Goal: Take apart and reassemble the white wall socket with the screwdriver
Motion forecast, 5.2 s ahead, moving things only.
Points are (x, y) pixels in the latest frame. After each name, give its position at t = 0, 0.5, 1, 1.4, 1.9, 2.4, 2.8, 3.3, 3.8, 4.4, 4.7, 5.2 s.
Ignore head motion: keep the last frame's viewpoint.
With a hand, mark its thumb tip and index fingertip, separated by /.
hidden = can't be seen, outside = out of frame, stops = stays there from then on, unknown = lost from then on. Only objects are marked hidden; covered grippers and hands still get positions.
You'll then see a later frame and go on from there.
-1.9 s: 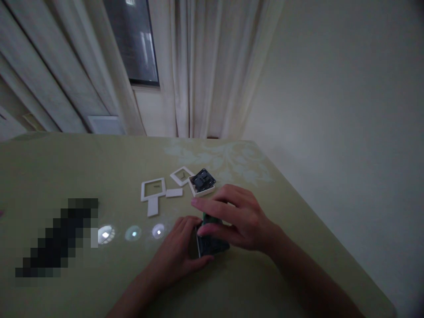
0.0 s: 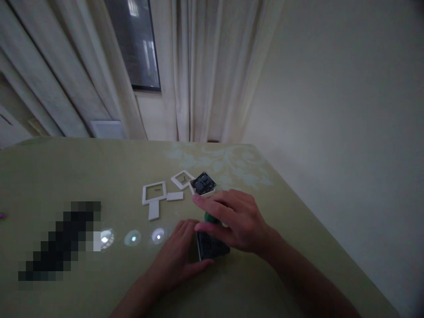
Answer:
green-handled screwdriver: (210, 219) (207, 220) (208, 219) (210, 226) (207, 219) (211, 223) (208, 222) (209, 220) (207, 235) (205, 241) (205, 238) (205, 258)
dark switch mechanism in white box: (213, 241) (213, 242) (213, 241) (212, 242) (213, 241) (213, 242) (212, 243) (211, 243) (211, 253) (211, 257) stops
left hand: (209, 258)/(207, 232) (209, 258)/(206, 233) (209, 258)/(206, 231) (210, 258)/(207, 230) (208, 257)/(205, 232) (208, 258)/(207, 232) (207, 257)/(206, 232) (207, 258)/(206, 233) (214, 264)/(215, 243) (218, 266)/(219, 247) stops
right hand: (201, 229)/(191, 193) (204, 227)/(191, 203) (206, 227)/(192, 200) (203, 236)/(190, 208) (207, 232)/(191, 203) (207, 237)/(199, 212) (207, 232)/(195, 213) (207, 234)/(193, 210) (204, 247)/(184, 233) (204, 253)/(187, 241) (203, 251)/(187, 238) (208, 259)/(190, 251)

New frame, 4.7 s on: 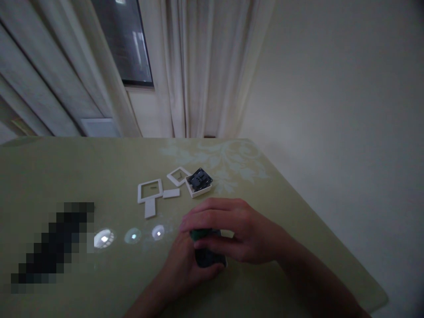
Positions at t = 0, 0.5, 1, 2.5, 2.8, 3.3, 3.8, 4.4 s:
green-handled screwdriver: (199, 234) (199, 254) (200, 234) (239, 202) (241, 200) stops
right hand: (197, 248)/(180, 236) (203, 255)/(184, 248) (199, 248)/(183, 227) (254, 190)/(254, 197) (255, 188)/(256, 196) stops

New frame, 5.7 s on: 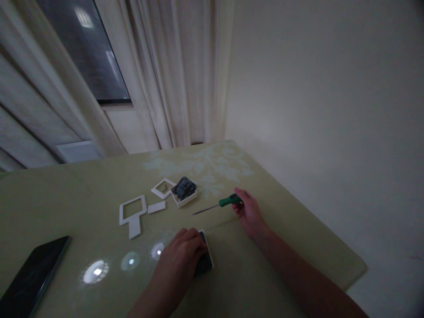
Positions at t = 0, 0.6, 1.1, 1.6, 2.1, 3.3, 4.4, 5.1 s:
green-handled screwdriver: (223, 202) (225, 214) (185, 212) (183, 214) (184, 214) hidden (173, 229) (173, 227)
dark switch mechanism in white box: (195, 255) (188, 256) (177, 255) stops
left hand: (200, 246)/(206, 255) (189, 268)/(191, 233) (181, 267)/(181, 232) (180, 270)/(182, 232) (181, 268)/(181, 231) (183, 267)/(181, 230) (183, 267)/(183, 234) (184, 268)/(183, 235)
right hand: (234, 188)/(237, 194) (218, 192)/(225, 189) (171, 211)/(172, 204) (169, 216)/(171, 209) (172, 212)/(173, 206) (170, 240)/(153, 223) (172, 236)/(154, 214) (168, 238)/(153, 212)

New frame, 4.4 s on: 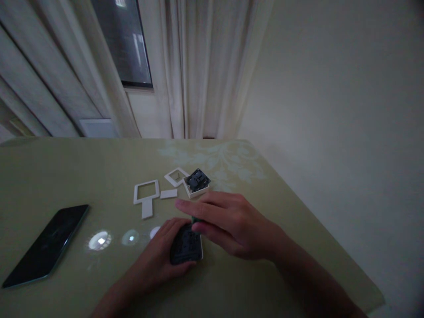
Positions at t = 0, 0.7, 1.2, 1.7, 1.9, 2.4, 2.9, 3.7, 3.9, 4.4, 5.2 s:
green-handled screwdriver: (197, 220) (196, 218) (199, 223) (195, 219) (198, 215) (196, 216) (194, 217) (188, 197) (190, 198) (191, 195) (198, 193)
white square cover frame: (176, 177) (176, 177) (176, 177) (176, 177) (176, 177) (176, 177) (176, 177) (120, 133) hidden hidden hidden
right hand: (196, 227)/(178, 201) (191, 229)/(177, 200) (193, 231)/(180, 207) (192, 230)/(177, 202) (191, 228)/(180, 195) (189, 228)/(180, 206) (195, 224)/(175, 193) (165, 185)/(170, 174) (166, 184)/(168, 176) (170, 185)/(170, 177) (185, 166)/(184, 162)

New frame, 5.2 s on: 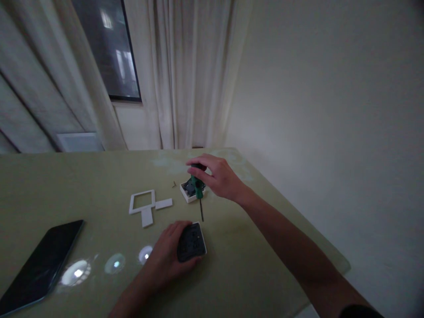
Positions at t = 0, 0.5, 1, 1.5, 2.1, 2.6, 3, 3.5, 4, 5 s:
green-handled screwdriver: (199, 192) (202, 207) (202, 208) (202, 208) (203, 214) (202, 213) (201, 217) (204, 214) (203, 212) (206, 210)
right hand: (188, 169)/(185, 167) (196, 187)/(192, 180) (197, 188)/(193, 182) (197, 189)/(193, 183) (195, 208)/(191, 194) (199, 208)/(185, 192) (199, 211)/(184, 199) (195, 214)/(193, 201) (201, 212)/(185, 196) (195, 214)/(197, 196)

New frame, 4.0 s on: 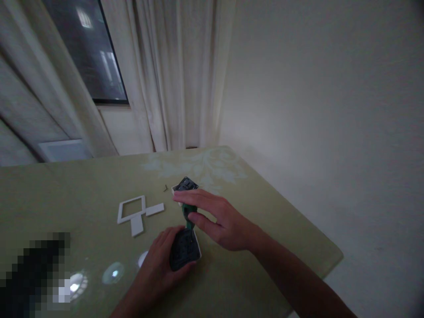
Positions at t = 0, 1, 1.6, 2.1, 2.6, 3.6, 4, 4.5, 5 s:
green-handled screwdriver: (189, 218) (194, 215) (225, 213) (226, 222) (224, 231) (221, 247) stops
dark switch mechanism in white box: (184, 248) (184, 248) (186, 252) (186, 255) (186, 255) (187, 255) (186, 257) stops
white rectangular rocker plate: (137, 225) (137, 225) (137, 225) (143, 224) (164, 226) (176, 253) (180, 251) stops
left hand: (188, 257)/(185, 228) (188, 256)/(185, 227) (185, 252)/(182, 227) (143, 230)/(136, 228) (164, 233)/(161, 231) (175, 267)/(176, 236) (179, 267)/(180, 238) (180, 244)/(184, 237) (182, 242)/(184, 236)
right hand: (188, 218)/(169, 203) (182, 220)/(183, 200) (220, 188)/(219, 187) (215, 198)/(211, 200) (209, 215)/(204, 205) (194, 227)/(191, 230) (193, 230)/(191, 230) stops

